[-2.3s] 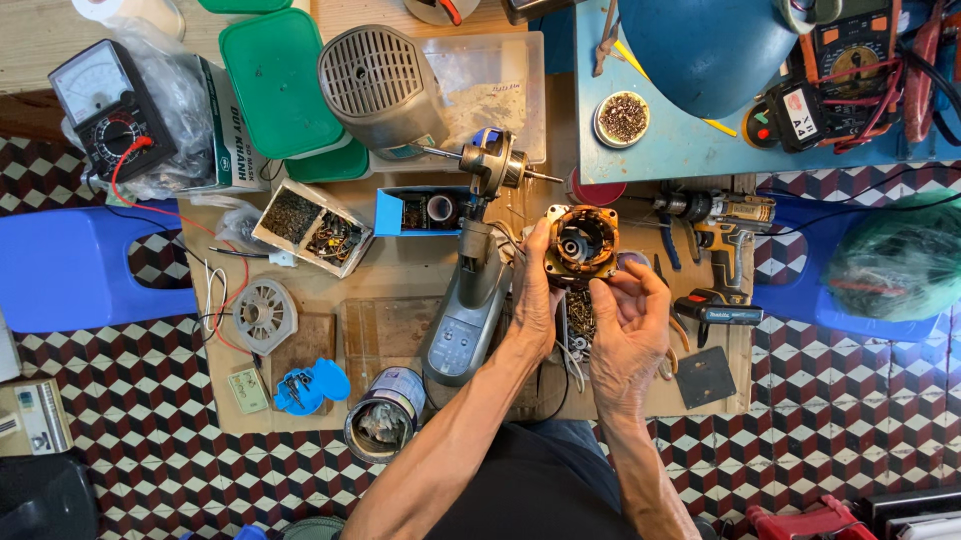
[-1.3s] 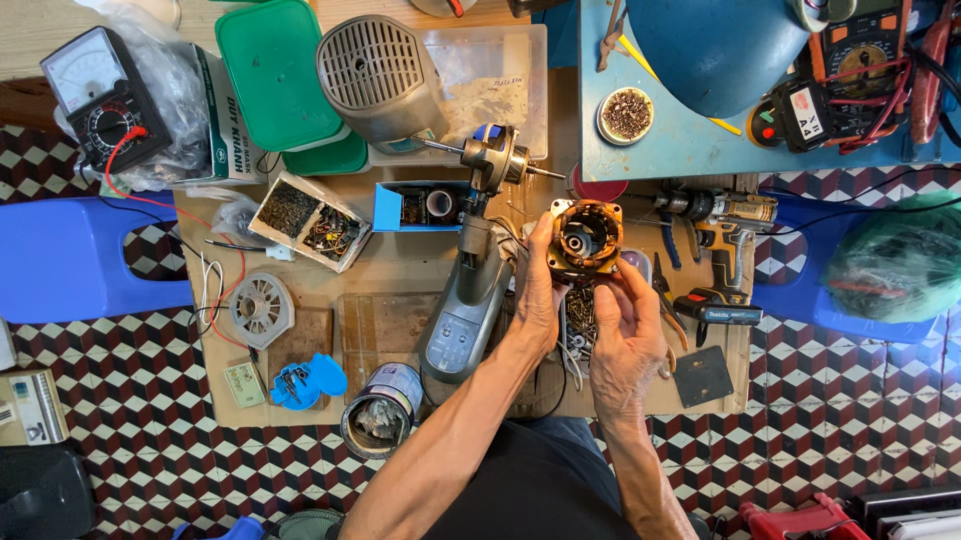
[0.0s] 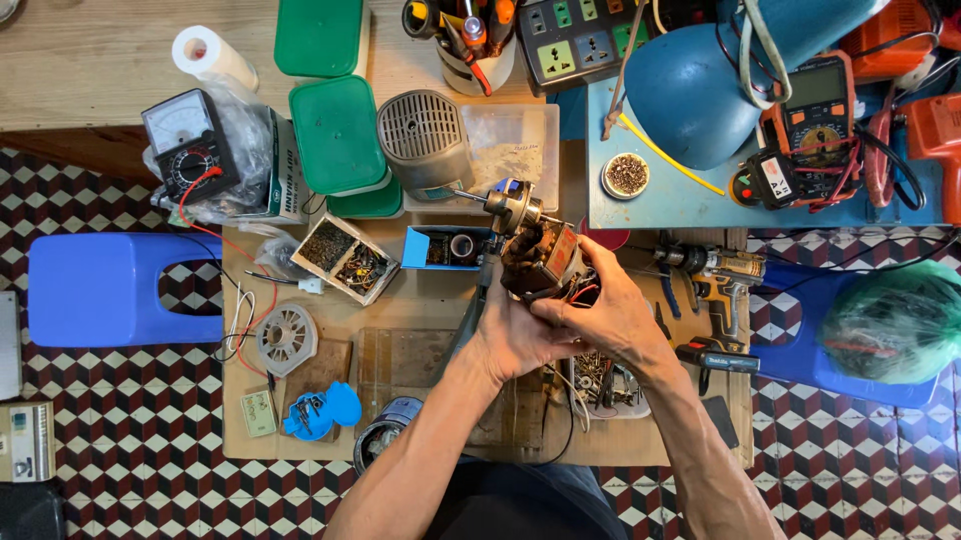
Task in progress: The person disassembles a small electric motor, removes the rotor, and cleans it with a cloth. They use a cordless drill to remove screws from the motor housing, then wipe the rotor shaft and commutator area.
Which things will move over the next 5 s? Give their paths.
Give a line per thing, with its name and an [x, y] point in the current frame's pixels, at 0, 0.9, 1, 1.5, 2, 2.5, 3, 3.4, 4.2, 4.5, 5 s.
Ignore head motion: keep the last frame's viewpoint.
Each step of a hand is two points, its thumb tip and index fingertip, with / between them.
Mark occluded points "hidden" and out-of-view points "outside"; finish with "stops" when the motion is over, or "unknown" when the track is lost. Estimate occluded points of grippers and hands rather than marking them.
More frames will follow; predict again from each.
motor stator with copper windings: [541, 260] [554, 252] [551, 249] [563, 255] [569, 277] [574, 296] [593, 285] [602, 272] [605, 260] [598, 255] [589, 244]
yellow and black cordless drill: [719, 289] [719, 289] [719, 289] [719, 289] [719, 289] [719, 289] [719, 289] [719, 289] [717, 282] [727, 295] [773, 417]
left hand: [497, 251]/[576, 261] [564, 318]/[518, 251] [578, 314]/[529, 210] [582, 323]/[553, 212] [587, 329]/[564, 234] [589, 341]/[576, 249] [610, 325]/[586, 241] [621, 292]/[594, 230] [615, 268]/[589, 219] [612, 261]/[583, 215] [599, 243]/[567, 204]
right hand: [540, 312]/[578, 233] [570, 268]/[571, 243] [569, 266]/[570, 239] [562, 271]/[579, 244] [569, 277]/[573, 262] [603, 274]/[582, 269] [636, 250]/[598, 264] [647, 240]/[607, 261] [704, 302]/[730, 283] [712, 311]/[722, 316] [742, 421]/[754, 388]

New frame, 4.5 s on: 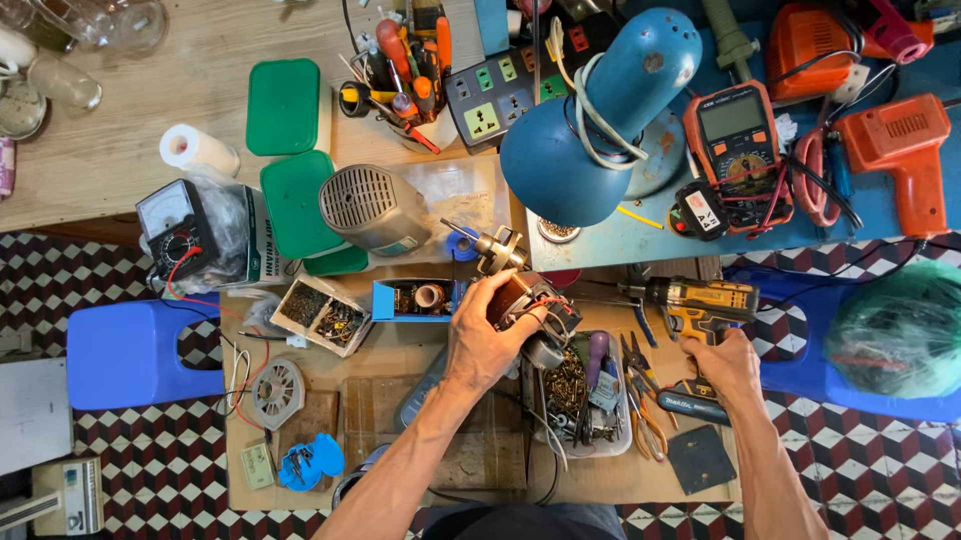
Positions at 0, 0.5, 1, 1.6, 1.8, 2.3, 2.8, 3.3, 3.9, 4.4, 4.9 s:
motor stator with copper windings: [529, 307] [523, 296] [515, 291] stops
yellow and black cordless drill: [698, 322] [726, 456] [654, 425] [642, 412] [642, 409] [652, 422] [657, 445] [661, 435] stops
left hand: [540, 313]/[513, 271] [530, 296]/[501, 260] [516, 292]/[491, 257] [522, 306]/[491, 246] [521, 308]/[493, 247] [523, 307]/[495, 251] [524, 312]/[496, 252] [525, 311]/[499, 254] stops
right hand: [683, 341]/[698, 344] [693, 462]/[707, 425] [618, 424]/[632, 401] [603, 410]/[618, 385] [605, 410]/[619, 388] [617, 420]/[634, 397] [616, 440]/[632, 402] [622, 423]/[638, 385] [635, 419]/[646, 384] stops

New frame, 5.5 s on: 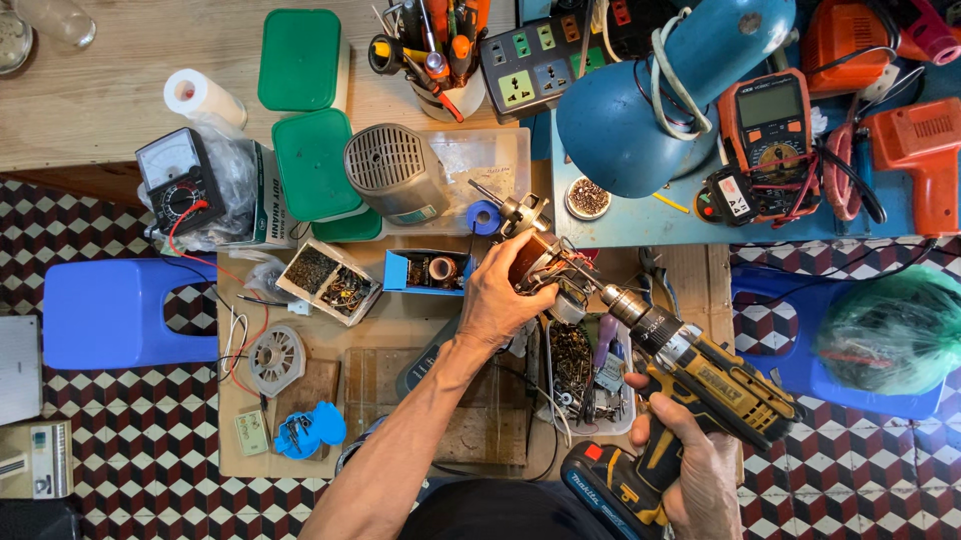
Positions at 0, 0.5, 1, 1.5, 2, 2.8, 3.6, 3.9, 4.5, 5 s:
motor stator with copper windings: [541, 264] [539, 263] [538, 262] [539, 262] [541, 265] [543, 267] [546, 267] [547, 267] [557, 297] [562, 323]
yellow and black cordless drill: [686, 408] [682, 408] [675, 407] [677, 410] [676, 407] [675, 406] [674, 405] [672, 406] [690, 438] [672, 462]
left hand: [551, 287]/[531, 230] [552, 287]/[530, 229] [551, 285]/[530, 230] [551, 286]/[531, 229] [552, 288]/[531, 231] [553, 293]/[529, 233] [555, 293]/[532, 235] [555, 294]/[533, 235] [560, 321]/[550, 263] [557, 344]/[565, 293]
right hand: [660, 397]/[672, 365] [656, 397]/[668, 364] [650, 398]/[658, 374] [652, 401]/[650, 368] [656, 396]/[650, 375] [652, 398]/[628, 382] [656, 400]/[650, 370] [657, 398]/[648, 371] [668, 431]/[641, 411] [660, 463]/[645, 431]

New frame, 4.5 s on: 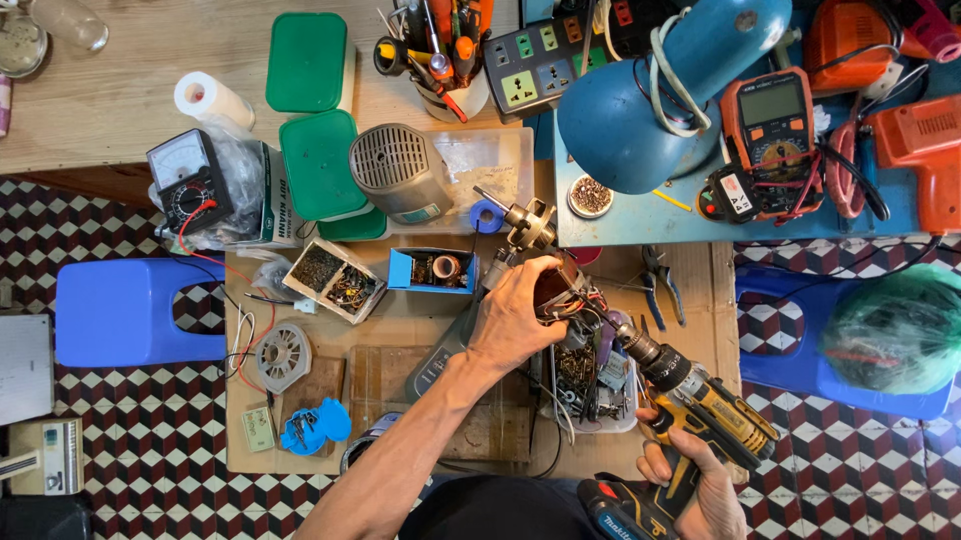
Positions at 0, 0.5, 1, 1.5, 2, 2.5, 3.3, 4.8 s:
motor stator with copper windings: [560, 293] [565, 318] [530, 329] [492, 359] [550, 416] [640, 433] [627, 436] [609, 437]
yellow and black cordless drill: [694, 434] [679, 463] [667, 483] [667, 505] outside outside outside outside
gray fan stand with rotor: [458, 333] [458, 333] [448, 372] [406, 413] [431, 410] [488, 404] [510, 400] [510, 390]
left hand: [564, 317]/[554, 259] [561, 340]/[569, 289] [539, 357]/[520, 300] [514, 395]/[473, 329] [557, 447]/[541, 388] [659, 462]/[634, 403] [633, 462]/[614, 405] [599, 417]/[601, 406]
right hand: [672, 427]/[645, 407] [664, 459]/[649, 427] [647, 464]/[624, 438] [648, 485]/[615, 462] outside/[671, 513] outside/[743, 525] outside/[697, 525] outside

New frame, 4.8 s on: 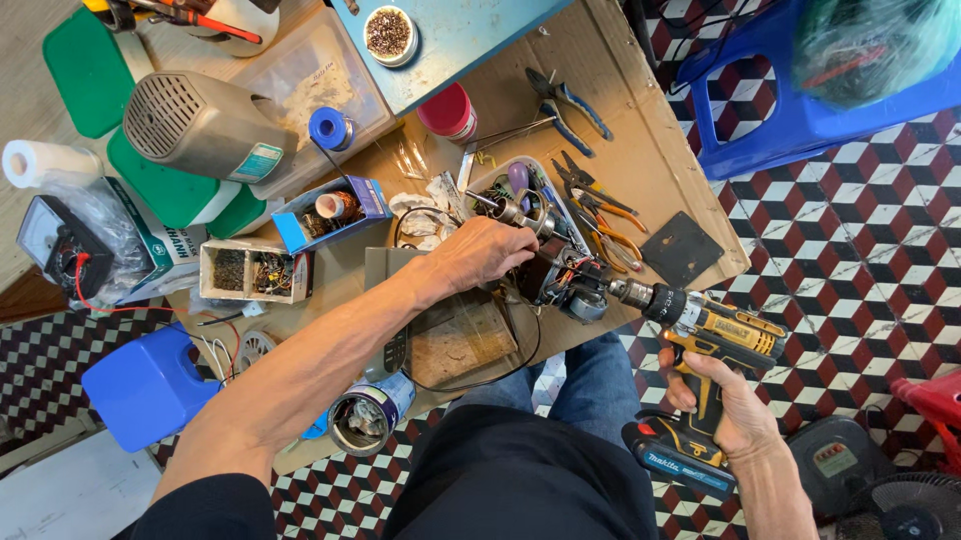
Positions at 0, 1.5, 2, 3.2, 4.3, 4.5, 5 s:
motor stator with copper windings: [556, 274] [533, 257] [533, 257] [541, 242] [322, 197] [331, 201] [361, 212]
yellow and black cordless drill: [712, 360] [708, 79] [566, 55] [519, 65] stops
gray fan stand with rotor: [408, 273] [372, 265] [372, 265] [367, 268] [297, 324] [302, 322] [322, 321]
left hand: [531, 259]/[529, 247] [456, 340]/[467, 327] [506, 316]/[499, 311] [447, 281]/[437, 238] [307, 277]/[270, 288] [310, 269]/[280, 275] [318, 290]/[315, 281]
right hand: [689, 361]/[674, 342] [693, 76]/[678, 71] [576, 107]/[587, 76] [521, 271]/[565, 207] [311, 186]/[331, 176] [320, 189]/[341, 187] [343, 204]/[374, 202]

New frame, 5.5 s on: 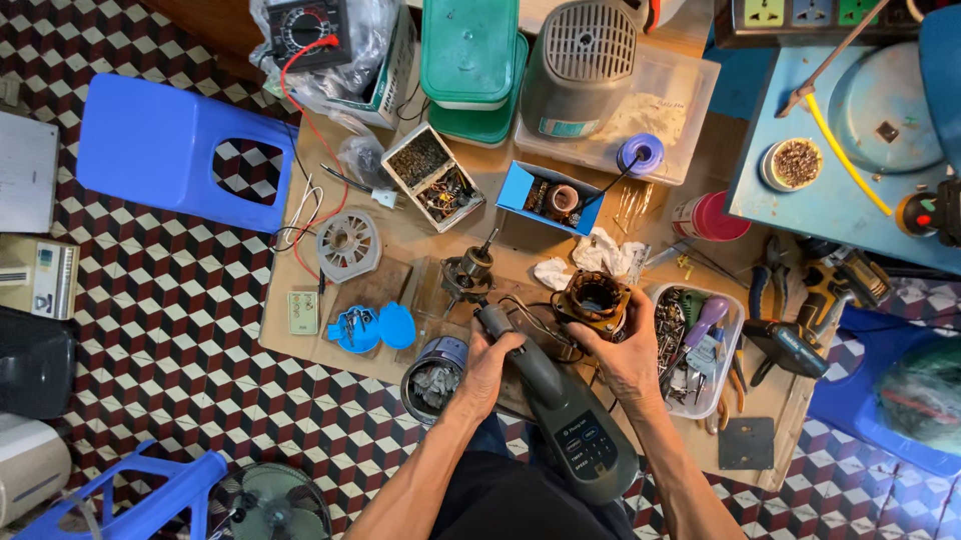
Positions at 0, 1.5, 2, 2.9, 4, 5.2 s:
motor stator with copper windings: [596, 303] [620, 265] [604, 276] [598, 277] [625, 295] [625, 295]
gray fan stand with rotor: [541, 378] [540, 340] [522, 315] [519, 293] [552, 289] [542, 288]
left hand: [518, 337]/[504, 314] [555, 309]/[529, 280] [546, 278]/[524, 253] [564, 279]/[556, 247] [570, 302]/[580, 257] [562, 301]/[577, 256]
right hand: [572, 329]/[617, 284] [593, 278]/[641, 265] [607, 279]/[606, 278] [598, 282]/[590, 294] [667, 273]/[674, 245] [649, 278]/[685, 251]

